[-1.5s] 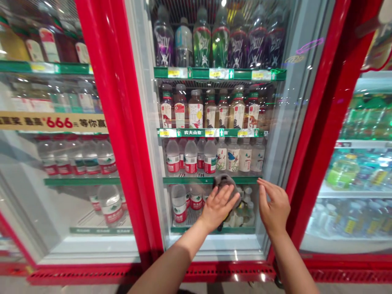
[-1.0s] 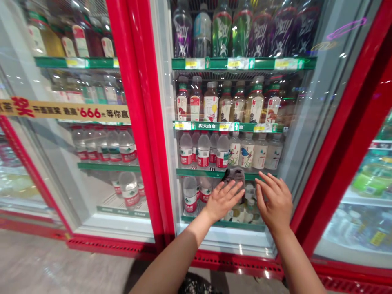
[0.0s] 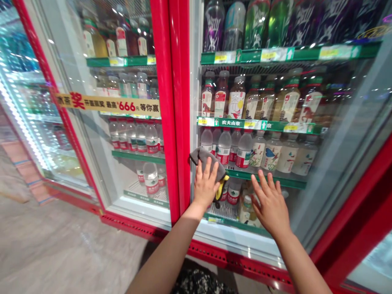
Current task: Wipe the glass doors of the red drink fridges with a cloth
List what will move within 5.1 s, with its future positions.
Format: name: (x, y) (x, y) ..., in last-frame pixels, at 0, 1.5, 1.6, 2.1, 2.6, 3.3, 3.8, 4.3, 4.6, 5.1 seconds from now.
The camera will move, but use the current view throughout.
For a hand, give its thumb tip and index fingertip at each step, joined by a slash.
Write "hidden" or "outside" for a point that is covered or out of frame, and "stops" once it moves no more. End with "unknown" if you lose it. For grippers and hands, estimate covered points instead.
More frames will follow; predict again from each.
gray and yellow cleaning cloth: (209, 170) (186, 193) (194, 184) (201, 187) (206, 187) (234, 191) (231, 189) (246, 188) (235, 189) (261, 191)
left hand: (217, 185)/(218, 168) (194, 198)/(193, 183) (199, 192)/(199, 177) (208, 192)/(200, 177) (219, 196)/(210, 181) (236, 205)/(242, 190) (236, 200)/(242, 185) (248, 198)/(257, 186) (238, 201)/(248, 189) (263, 202)/(278, 193)
right hand: (253, 195)/(252, 175) (256, 197)/(253, 181) (256, 197)/(253, 181) (257, 197)/(253, 181) (261, 197)/(253, 180) (284, 204)/(269, 187) (290, 207)/(278, 188) (298, 209)/(285, 188) (313, 213)/(298, 191) (325, 224)/(307, 202)

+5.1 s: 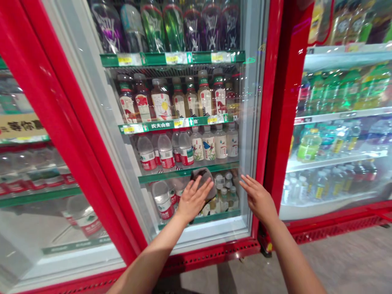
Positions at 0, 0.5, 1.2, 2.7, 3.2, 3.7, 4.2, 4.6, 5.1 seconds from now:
gray and yellow cleaning cloth: (203, 185) (225, 187) (241, 175) (257, 191) (260, 203) (247, 194) (216, 194) (203, 205) (172, 208)
left hand: (207, 195)/(214, 183) (223, 196)/(235, 188) (238, 188)/(249, 178) (258, 202)/(267, 195) (259, 206)/(268, 200) (245, 203)/(256, 195) (216, 207)/(223, 196) (204, 214)/(208, 203) (178, 220)/(176, 206)
right hand: (250, 194)/(236, 182) (257, 197)/(244, 185) (259, 204)/(250, 185) (283, 205)/(274, 202) (283, 203)/(275, 201) (276, 206)/(268, 205) (250, 214)/(242, 214) (236, 221)/(224, 215) (227, 227)/(215, 221)

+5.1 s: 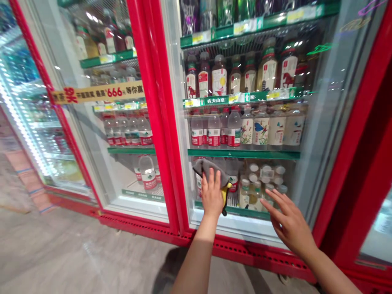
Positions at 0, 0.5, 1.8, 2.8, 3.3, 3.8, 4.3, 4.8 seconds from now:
gray and yellow cleaning cloth: (213, 177) (197, 190) (227, 183) (165, 124) (170, 148) (182, 216) (177, 176) (195, 204)
left hand: (216, 191)/(218, 175) (202, 193)/(191, 181) (230, 189)/(224, 173) (177, 133)/(173, 114) (182, 155)/(175, 140) (186, 221)/(187, 207) (188, 180)/(180, 166) (200, 201)/(188, 189)
right hand: (274, 213)/(260, 201) (267, 217)/(254, 206) (274, 210)/(262, 195) (254, 218)/(240, 207) (256, 215)/(243, 203) (260, 219)/(246, 206) (263, 221)/(247, 209) (258, 222)/(242, 212)

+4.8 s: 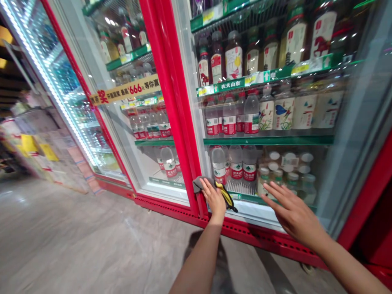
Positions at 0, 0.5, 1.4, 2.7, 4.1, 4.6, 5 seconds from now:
gray and yellow cleaning cloth: (212, 189) (215, 190) (235, 172) (265, 178) (303, 202) (317, 205) (332, 205)
left hand: (216, 187)/(205, 176) (219, 187)/(207, 177) (242, 182)/(243, 169) (272, 190)/(277, 173) (306, 207)/(326, 202) (318, 213)/(344, 208) (327, 211)/(355, 204)
right hand: (277, 208)/(259, 197) (286, 213)/(270, 201) (288, 213)/(270, 198) (327, 221)/(301, 202) (358, 232)/(336, 217) (375, 236)/(348, 218) outside/(366, 210)

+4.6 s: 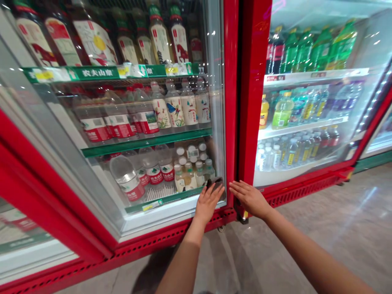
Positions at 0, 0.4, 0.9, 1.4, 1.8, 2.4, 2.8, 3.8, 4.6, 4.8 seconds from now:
gray and yellow cleaning cloth: (213, 189) (220, 185) (225, 194) (223, 199) (222, 194) (209, 196) (203, 190) (175, 201) (159, 207) (163, 218)
left hand: (215, 194)/(224, 184) (219, 190)/(228, 179) (225, 198)/(235, 190) (223, 203)/(234, 196) (220, 200)/(232, 190) (209, 201)/(219, 192) (203, 198)/(213, 187) (177, 211)/(183, 198) (162, 219)/(168, 203) (160, 229)/(169, 214)
right hand: (239, 196)/(227, 190) (246, 191)/(235, 180) (251, 188)/(241, 173) (250, 188)/(242, 174) (250, 188)/(242, 173) (248, 190)/(239, 176) (240, 199)/(227, 188) (214, 205)/(204, 197) (196, 209)/(181, 203) (191, 212)/(175, 207)

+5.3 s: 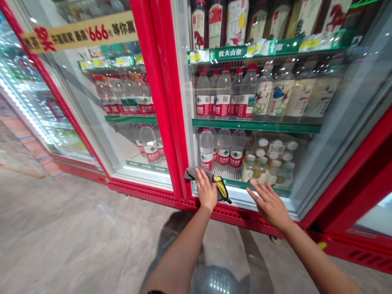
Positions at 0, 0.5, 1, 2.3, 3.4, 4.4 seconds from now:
gray and yellow cleaning cloth: (207, 183) (208, 187) (209, 192) (172, 145) (175, 141) hidden
left hand: (214, 184)/(204, 174) (206, 183)/(190, 181) (201, 185)/(186, 186) (187, 153)/(183, 139) (184, 152)/(182, 133) unknown
right hand: (260, 201)/(246, 190) (261, 202)/(246, 192) (266, 205)/(251, 196) (257, 201)/(245, 196) (255, 199)/(243, 192) (253, 201)/(241, 195)

